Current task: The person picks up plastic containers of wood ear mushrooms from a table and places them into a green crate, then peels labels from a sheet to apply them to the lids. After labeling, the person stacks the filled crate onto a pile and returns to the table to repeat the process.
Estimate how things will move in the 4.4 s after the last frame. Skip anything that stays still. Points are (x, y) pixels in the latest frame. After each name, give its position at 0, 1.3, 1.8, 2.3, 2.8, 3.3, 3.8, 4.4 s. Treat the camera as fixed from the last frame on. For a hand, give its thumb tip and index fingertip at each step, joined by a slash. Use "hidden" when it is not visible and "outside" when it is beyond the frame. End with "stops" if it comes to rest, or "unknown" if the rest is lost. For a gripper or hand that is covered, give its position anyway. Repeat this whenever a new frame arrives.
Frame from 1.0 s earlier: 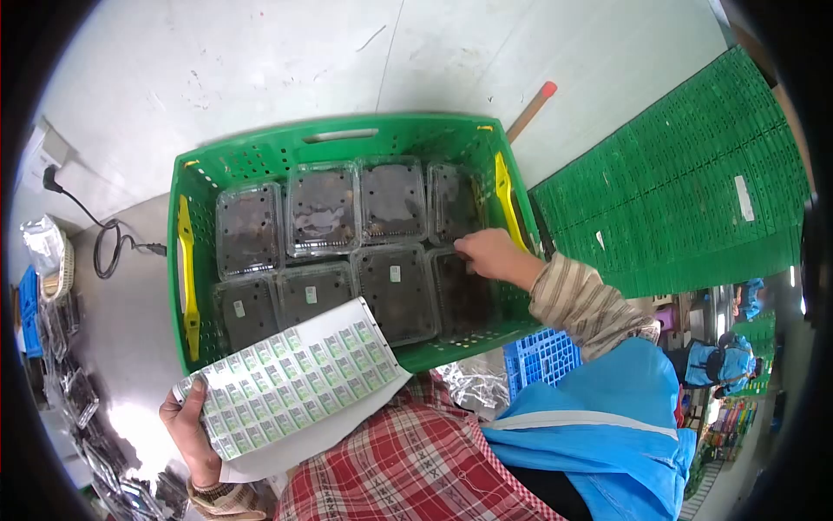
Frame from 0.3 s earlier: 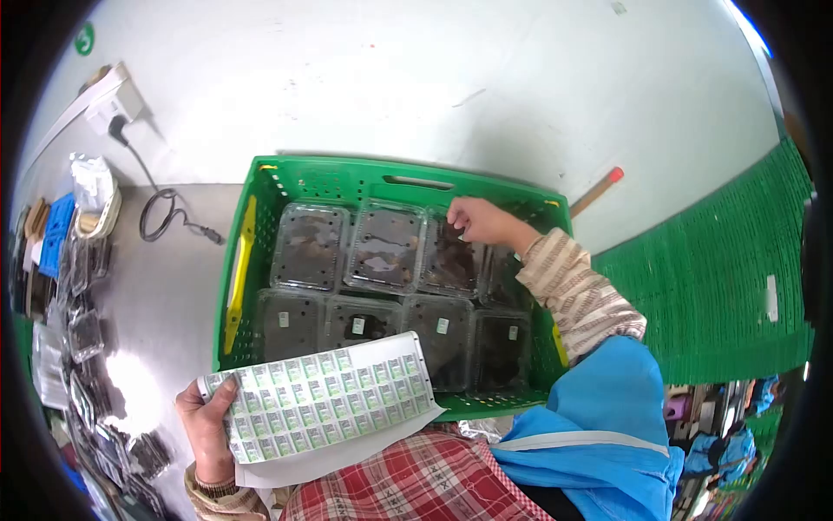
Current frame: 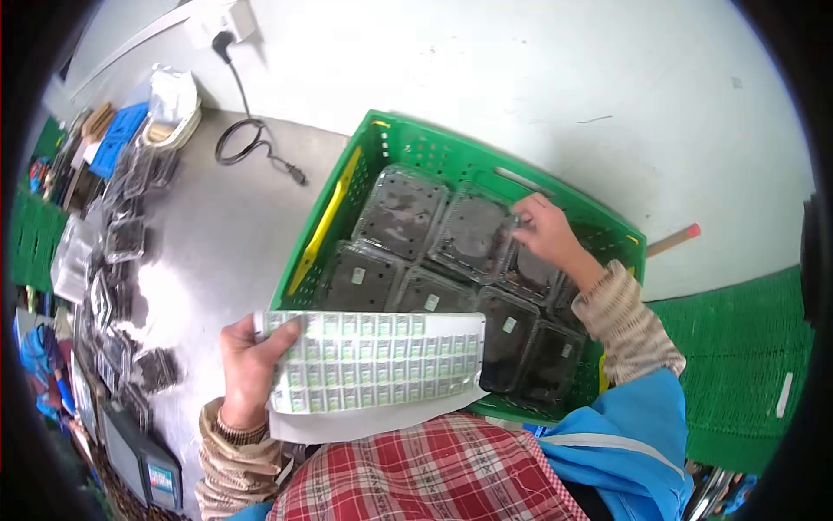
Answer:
sheet of green and white labels: (375, 367) (370, 365) (300, 329) (249, 260) (248, 274) stops
clear container of mushrooms: hidden hidden hidden hidden (103, 262) (116, 258) (118, 264) (118, 302)
clear container of mushrooms: hidden hidden hidden (108, 376) (108, 376) (114, 369) (111, 348) (146, 331)
small label sticker: (518, 224) (541, 249) hidden hidden hidden hidden hidden hidden
small label sticker: hidden (393, 321) (487, 220) hidden hidden hidden hidden hidden
left hand: (293, 325)/(296, 323) (291, 320)/(294, 320) (213, 318)/(219, 319) (211, 298)/(217, 306) (127, 363)/(115, 374) (109, 365)/(112, 383) (109, 352)/(100, 352) (126, 369)/(110, 362)
right hand: (514, 238)/(510, 217) (412, 337)/(404, 322) (488, 216)/(495, 203) (409, 204)/(404, 173) (162, 271)/(162, 252) (123, 252)/(135, 232) (145, 244)/(148, 240) (143, 280)/(145, 278)

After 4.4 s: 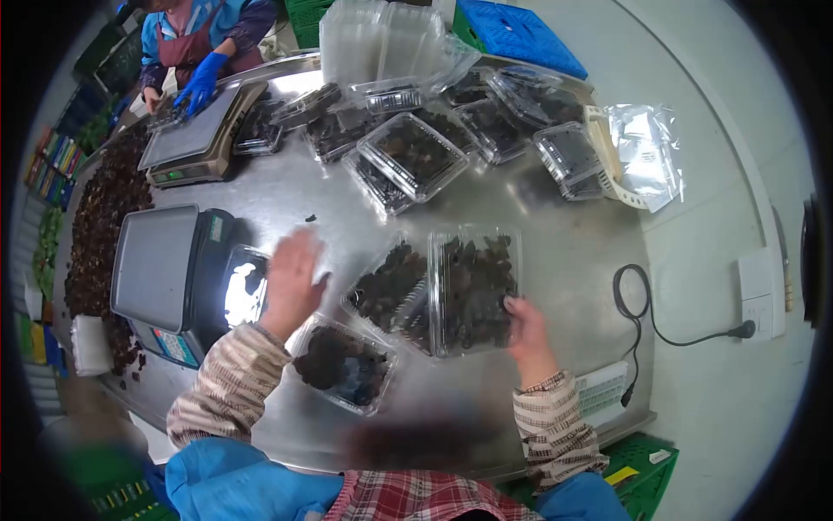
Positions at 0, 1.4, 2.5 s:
clear container of mushrooms: (474, 289) (579, 446) hidden
clear container of mushrooms: (344, 365) (364, 389) hidden
left hand: (320, 275)/(315, 246) (376, 409)/(397, 390) (642, 503)/(646, 493)
right hand: (511, 303)/(504, 289) (583, 455)/(562, 448) outside

